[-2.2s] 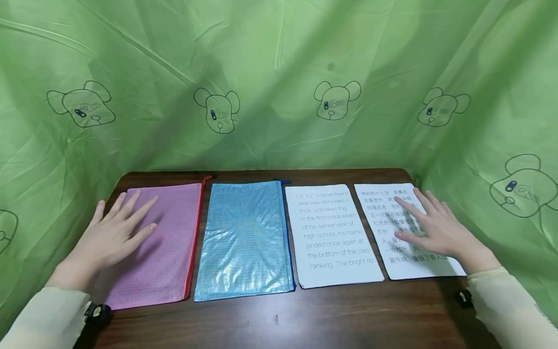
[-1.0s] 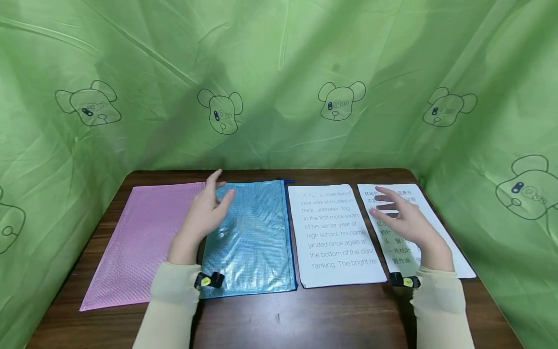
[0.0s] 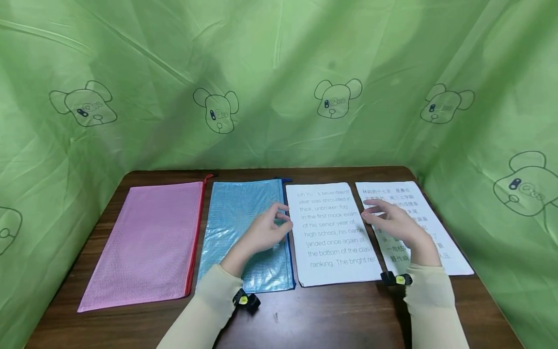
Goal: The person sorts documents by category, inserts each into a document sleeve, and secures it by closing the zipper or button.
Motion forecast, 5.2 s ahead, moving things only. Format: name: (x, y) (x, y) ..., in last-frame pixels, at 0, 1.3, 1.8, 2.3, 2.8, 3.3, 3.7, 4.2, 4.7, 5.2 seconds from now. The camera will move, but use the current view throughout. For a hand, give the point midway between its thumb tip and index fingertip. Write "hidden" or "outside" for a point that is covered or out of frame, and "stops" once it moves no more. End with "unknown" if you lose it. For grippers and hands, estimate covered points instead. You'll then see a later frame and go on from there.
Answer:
white sheets with English text: (330, 231) (329, 229) (329, 233) (321, 217) (322, 200) (337, 201) (343, 207) (343, 215) (343, 218) (344, 220)
blue mesh zipper sleeve: (240, 228) (240, 228) (240, 228) (240, 228) (240, 228) (240, 228) (240, 228) (249, 223) (247, 222) (254, 223)
left hand: (289, 216) (295, 225) (296, 226) (286, 211) (281, 199) (284, 204) (286, 220) (286, 226) (283, 223) (284, 216)
right hand: (364, 209) (359, 212) (354, 212) (346, 207) (349, 194) (361, 195) (367, 199) (366, 205) stops

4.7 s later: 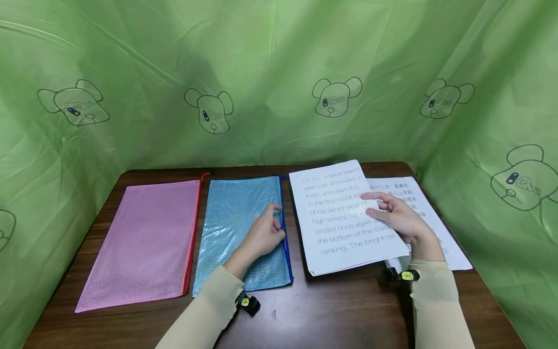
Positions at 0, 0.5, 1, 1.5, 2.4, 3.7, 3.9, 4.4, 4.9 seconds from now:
white sheets with English text: (342, 215) (342, 217) (339, 221) (338, 224) (331, 214) (323, 210) (320, 211) (315, 211) (308, 212)
right hand: (364, 205) (364, 205) (362, 207) (355, 209) (351, 201) (344, 199) (341, 199) (336, 200) (330, 202)

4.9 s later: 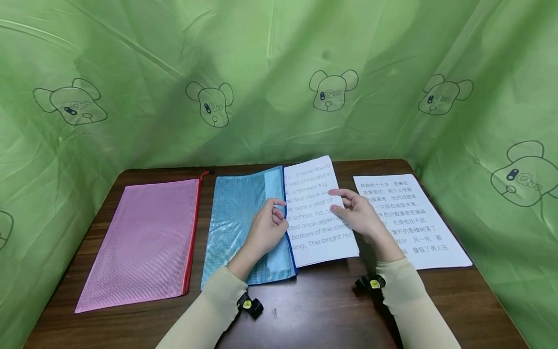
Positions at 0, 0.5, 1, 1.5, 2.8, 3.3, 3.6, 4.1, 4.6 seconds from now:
white sheets with English text: (308, 210) (303, 212) (298, 215) (296, 216) (297, 220) (295, 218) (295, 218) (251, 215) (246, 218)
right hand: (330, 200) (322, 202) (313, 206) (306, 208) (310, 212) (310, 210) (308, 211) (297, 215) (292, 218)

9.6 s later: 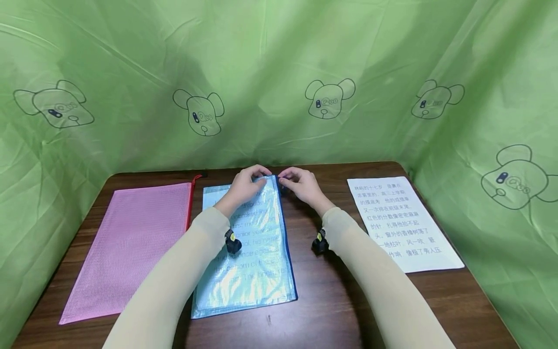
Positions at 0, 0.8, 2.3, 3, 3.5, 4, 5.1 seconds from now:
white sheets with English text: (251, 240) (251, 239) (249, 237) (246, 232) (246, 227) (244, 226) (254, 227)
blue mesh zipper sleeve: (248, 241) (248, 240) (245, 238) (244, 233) (243, 228) (242, 227) (251, 226)
left hand: (266, 177) (266, 177) (260, 169) (250, 163) (239, 158) (235, 155) (264, 160)
right hand: (278, 178) (279, 181) (282, 212) (287, 231) (297, 242) (307, 255) (381, 203)

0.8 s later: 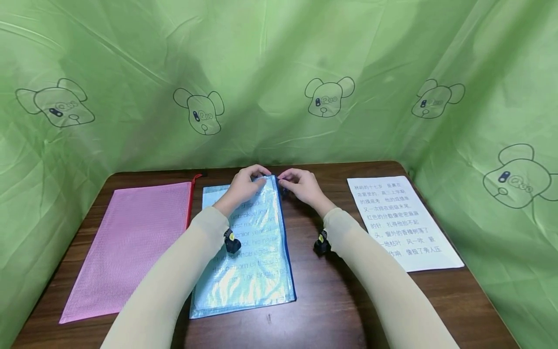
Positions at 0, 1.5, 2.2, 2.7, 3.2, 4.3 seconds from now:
white sheets with English text: (250, 240) (247, 238) (245, 233) (245, 228) (243, 226) (252, 227)
blue mesh zipper sleeve: (247, 241) (244, 239) (242, 234) (242, 229) (240, 227) (249, 227)
left hand: (265, 177) (259, 169) (248, 162) (237, 157) (234, 155) (263, 159)
right hand: (278, 181) (282, 212) (287, 232) (297, 243) (307, 256) (382, 203)

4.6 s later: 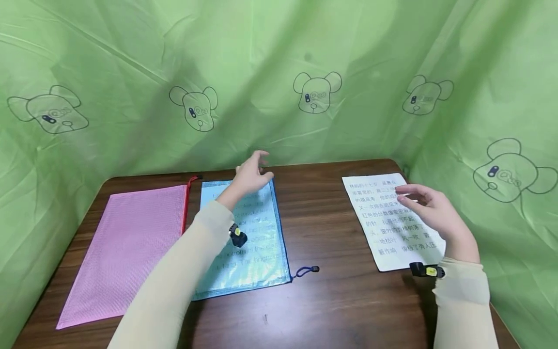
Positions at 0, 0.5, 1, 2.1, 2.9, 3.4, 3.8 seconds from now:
white sheets with Chinese text: (391, 218) (391, 218) (391, 218) (387, 217) (385, 213) (367, 207) (332, 201)
left hand: (268, 162) (322, 187) (347, 206) (359, 223) (355, 218) (339, 215) (301, 210)
right hand: (400, 196) (418, 199) (423, 204) (414, 211) (403, 209) (396, 205) (363, 205)

